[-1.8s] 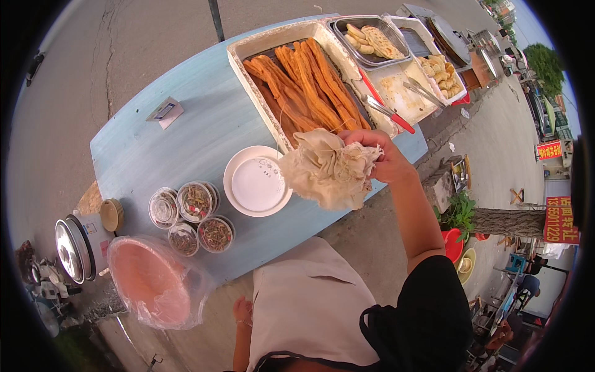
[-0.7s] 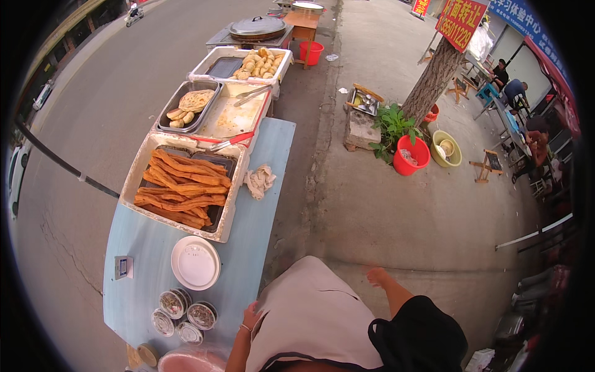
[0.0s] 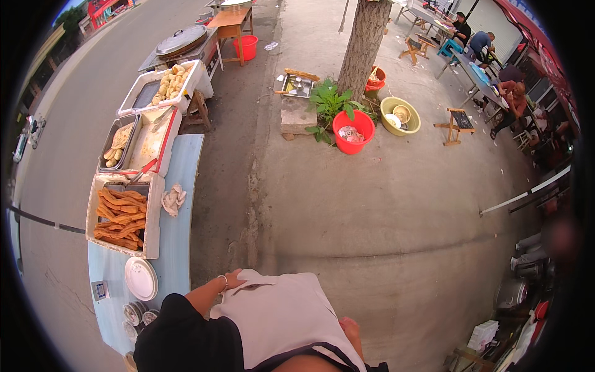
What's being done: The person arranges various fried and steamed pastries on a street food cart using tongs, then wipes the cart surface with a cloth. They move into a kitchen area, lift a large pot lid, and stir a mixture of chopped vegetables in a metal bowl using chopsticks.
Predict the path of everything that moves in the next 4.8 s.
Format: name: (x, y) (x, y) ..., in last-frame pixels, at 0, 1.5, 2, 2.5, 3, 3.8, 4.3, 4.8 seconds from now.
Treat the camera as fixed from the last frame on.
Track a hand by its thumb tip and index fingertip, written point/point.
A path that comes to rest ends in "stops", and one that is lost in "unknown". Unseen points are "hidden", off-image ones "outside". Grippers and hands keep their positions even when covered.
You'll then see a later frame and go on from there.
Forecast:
left hand: (248, 282)/(241, 269) (388, 169)/(383, 169) (422, 148)/(423, 151) (467, 164)/(464, 165) (509, 197)/(506, 198) (526, 212)/(525, 213) (531, 215)/(529, 215) (535, 208)/(534, 209)
right hand: (344, 320)/(344, 318) (414, 278)/(413, 277) (461, 242)/(459, 241) (460, 262)/(458, 262) (503, 276)/(502, 276) (521, 277)/(520, 277) (534, 265)/(533, 265) (540, 254)/(538, 253)

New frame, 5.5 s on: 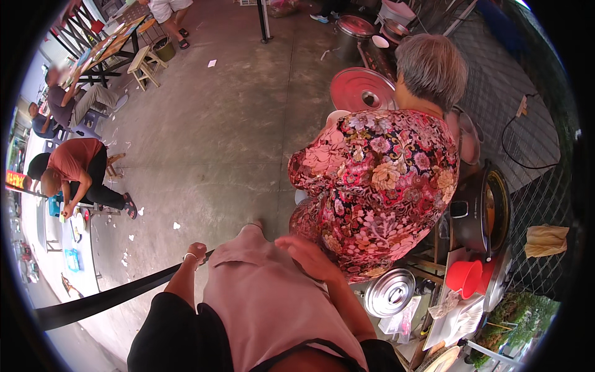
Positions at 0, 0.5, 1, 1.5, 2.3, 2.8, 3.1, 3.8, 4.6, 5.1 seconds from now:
round steel pot lid: (391, 176) (391, 176) (391, 176) (391, 176) (391, 176) (391, 176) (391, 176) (391, 176) (391, 171) (394, 230)
left hand: (204, 247)/(207, 250) (207, 172)/(209, 173) (221, 102)/(223, 103) (218, 82)/(219, 85) (262, 41)/(262, 43) (296, 57)/(297, 59) (306, 58)/(306, 60) (315, 61)/(314, 62) (290, 101)/(288, 102) (286, 127)/(286, 129)
right hand: (291, 249)/(281, 242) (282, 166)/(273, 170) (273, 98)/(270, 106) (294, 56)/(292, 61) (307, 63)/(305, 68) (325, 94)/(322, 98) (337, 110)/(333, 113) (346, 170)/(343, 172) (388, 171)/(395, 173) (391, 231)/(400, 229)

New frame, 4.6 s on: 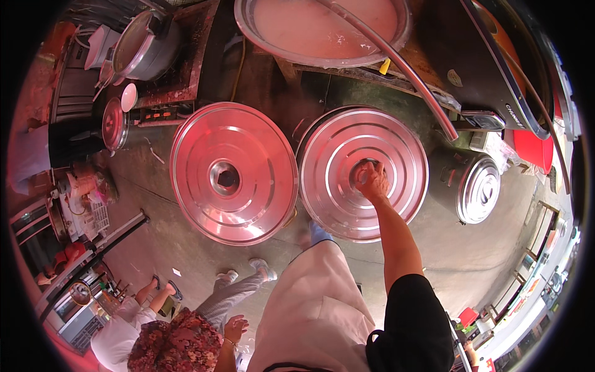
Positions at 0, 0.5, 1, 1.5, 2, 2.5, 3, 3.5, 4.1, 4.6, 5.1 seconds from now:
round steel pot lid: (363, 175) (448, 240) (439, 218) (369, 175) (354, 168) (353, 167) (369, 164) (380, 149) stops
large steel stockpot: (351, 169) (351, 169) (351, 169) (351, 169) (351, 169) (354, 167) (367, 164) (379, 150) stops
left hand: (241, 321)/(242, 317) (270, 314)/(271, 309) (284, 314)/(284, 309) (312, 300)/(311, 294) (324, 263)/(323, 258) (354, 232)/(352, 231) (348, 224)/(348, 229) (329, 178)/(327, 182) (317, 269)/(313, 264) (305, 313)/(300, 312) (309, 333)/(308, 333)
right hand: (361, 181)/(368, 167) (447, 246)/(454, 233) (435, 220)/(442, 206) (366, 181)/(369, 167) (361, 167)/(362, 153) (362, 108)/(362, 103) (400, 114)/(401, 111) (435, 136)/(436, 139) (447, 216)/(446, 209) (402, 216)/(397, 209) (374, 217)/(373, 215)

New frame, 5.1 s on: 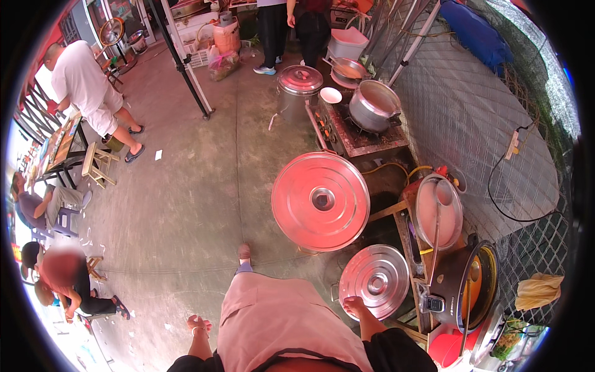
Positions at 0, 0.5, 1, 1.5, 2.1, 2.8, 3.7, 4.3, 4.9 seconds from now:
left hand: (199, 315)/(197, 314) (165, 222)/(166, 224) (189, 153)/(189, 156) (215, 108)/(215, 111) (237, 81)/(236, 83) (252, 90)/(250, 94) (242, 161)/(243, 165) (235, 170)/(238, 172) (152, 155)/(154, 157)
right hand: (345, 302)/(344, 301) (303, 239)/(303, 238) (303, 198)/(304, 198) (311, 144)/(312, 144) (337, 133)/(337, 135) (364, 132)/(362, 134) (280, 73)/(284, 76) (208, 81)/(209, 84) (172, 84)/(172, 86)

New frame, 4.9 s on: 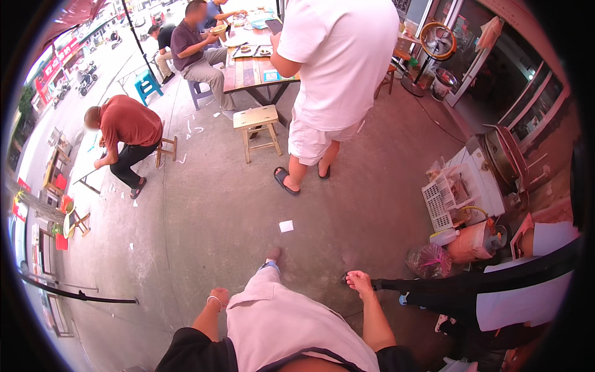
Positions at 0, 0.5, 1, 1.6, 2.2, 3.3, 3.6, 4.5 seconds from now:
left hand: (226, 292)/(227, 292) (229, 214)/(229, 215) (295, 205)/(293, 208) (368, 148)/(364, 154) (408, 100)/(405, 100) (475, 95)/(476, 95) (482, 88)/(482, 92) (470, 92)/(467, 91)
right hand: (350, 274)/(348, 274) (359, 265)/(357, 265) (398, 242)/(397, 241) (439, 180)/(438, 181) (442, 148)/(441, 150) (479, 91)/(476, 89) (484, 84)/(483, 85) (490, 111)/(489, 111)

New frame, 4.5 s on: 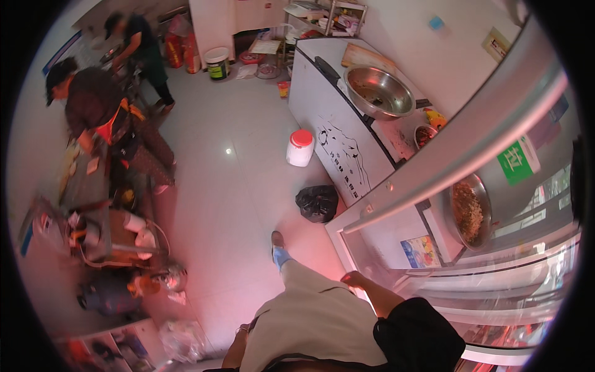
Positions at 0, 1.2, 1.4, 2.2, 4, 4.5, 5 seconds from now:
left hand: (253, 322)/(250, 329) (179, 160)/(176, 167) (169, 133)/(171, 136) (153, 47)/(154, 46) (143, 8)/(144, 8) (135, 41)/(133, 43) (149, 45)/(147, 48)
right hand: (341, 282)/(341, 282) (266, 112)/(265, 114) (256, 97)/(256, 99) (170, 46)/(168, 47) (151, 3)/(150, 4) (126, 40)/(126, 44) (114, 55)/(115, 57)

